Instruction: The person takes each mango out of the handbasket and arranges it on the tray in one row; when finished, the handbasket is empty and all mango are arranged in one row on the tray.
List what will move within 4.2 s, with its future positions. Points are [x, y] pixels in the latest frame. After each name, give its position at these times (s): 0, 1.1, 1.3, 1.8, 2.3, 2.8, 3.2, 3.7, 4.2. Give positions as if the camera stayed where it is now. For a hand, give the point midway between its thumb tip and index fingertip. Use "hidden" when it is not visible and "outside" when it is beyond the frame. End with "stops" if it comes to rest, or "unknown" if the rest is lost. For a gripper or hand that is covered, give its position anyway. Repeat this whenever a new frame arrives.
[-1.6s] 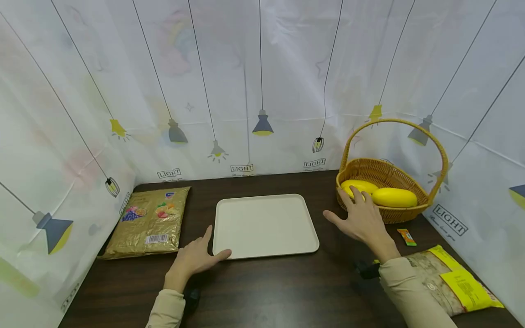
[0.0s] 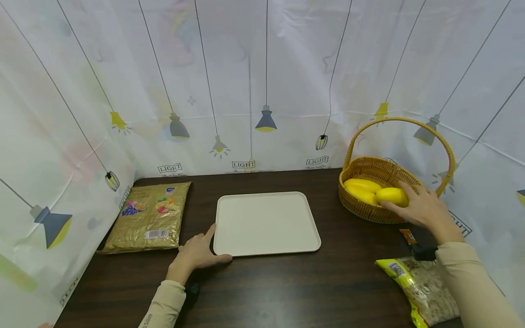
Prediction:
yellow mango: [395, 197] [389, 195] [389, 193] [383, 189] [357, 185] [318, 190] [291, 203] [281, 208] [273, 212]
right hand: [395, 189] [391, 191] [391, 189] [385, 184] [359, 179] [320, 186] [295, 199] [287, 204] [281, 208]

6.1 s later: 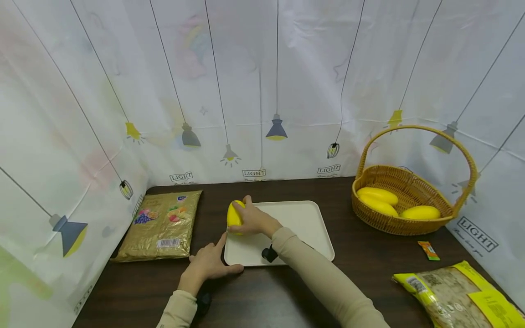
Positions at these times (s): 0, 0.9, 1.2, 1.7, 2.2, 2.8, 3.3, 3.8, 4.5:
right hand: [240, 214] [244, 211] [252, 211] [286, 202] [328, 195] [372, 196] [399, 198] [409, 199] [392, 197]

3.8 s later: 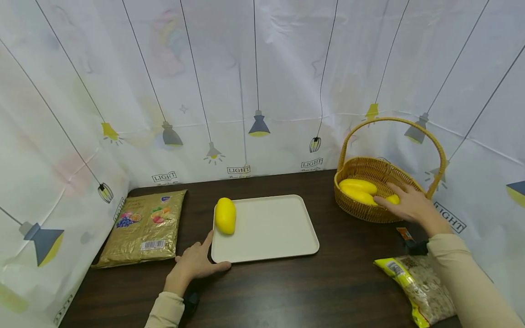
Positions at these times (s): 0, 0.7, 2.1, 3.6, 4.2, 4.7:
yellow mango: [358, 196] [358, 196] [357, 192] [355, 185] [338, 187] [315, 193]
right hand: [387, 189] [372, 188] [361, 186] [358, 181] [342, 183] [320, 190]

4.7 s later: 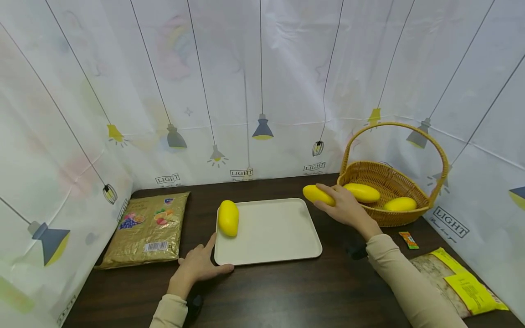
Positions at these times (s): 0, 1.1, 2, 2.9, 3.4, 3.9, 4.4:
yellow mango: [319, 196] [282, 212] [266, 215] [253, 216] [249, 216] [246, 215] [244, 216]
right hand: [323, 193] [287, 211] [271, 213] [256, 215] [252, 214] [249, 213] [247, 214]

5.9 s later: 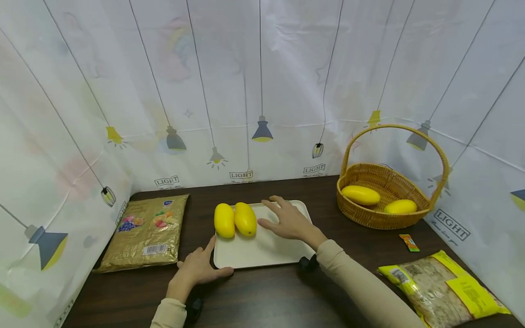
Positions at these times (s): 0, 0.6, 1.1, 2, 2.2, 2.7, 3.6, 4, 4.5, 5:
right hand: [269, 209] [304, 200] [330, 192] [354, 188] [356, 188] [362, 188] [366, 188] [365, 189] [365, 192] [368, 192]

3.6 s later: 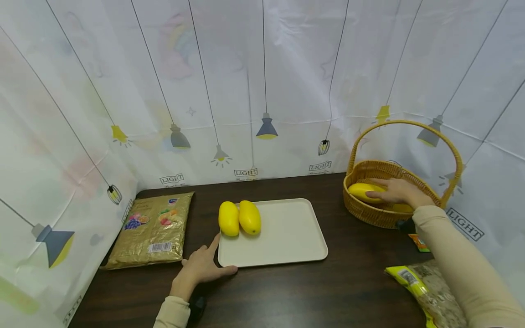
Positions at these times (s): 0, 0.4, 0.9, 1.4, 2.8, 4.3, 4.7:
yellow mango: [367, 192] [367, 192] [366, 192] [368, 193] [375, 184] [311, 201] [296, 207]
right hand: [374, 186] [372, 188] [373, 191] [375, 191] [381, 183] [319, 200] [305, 205]

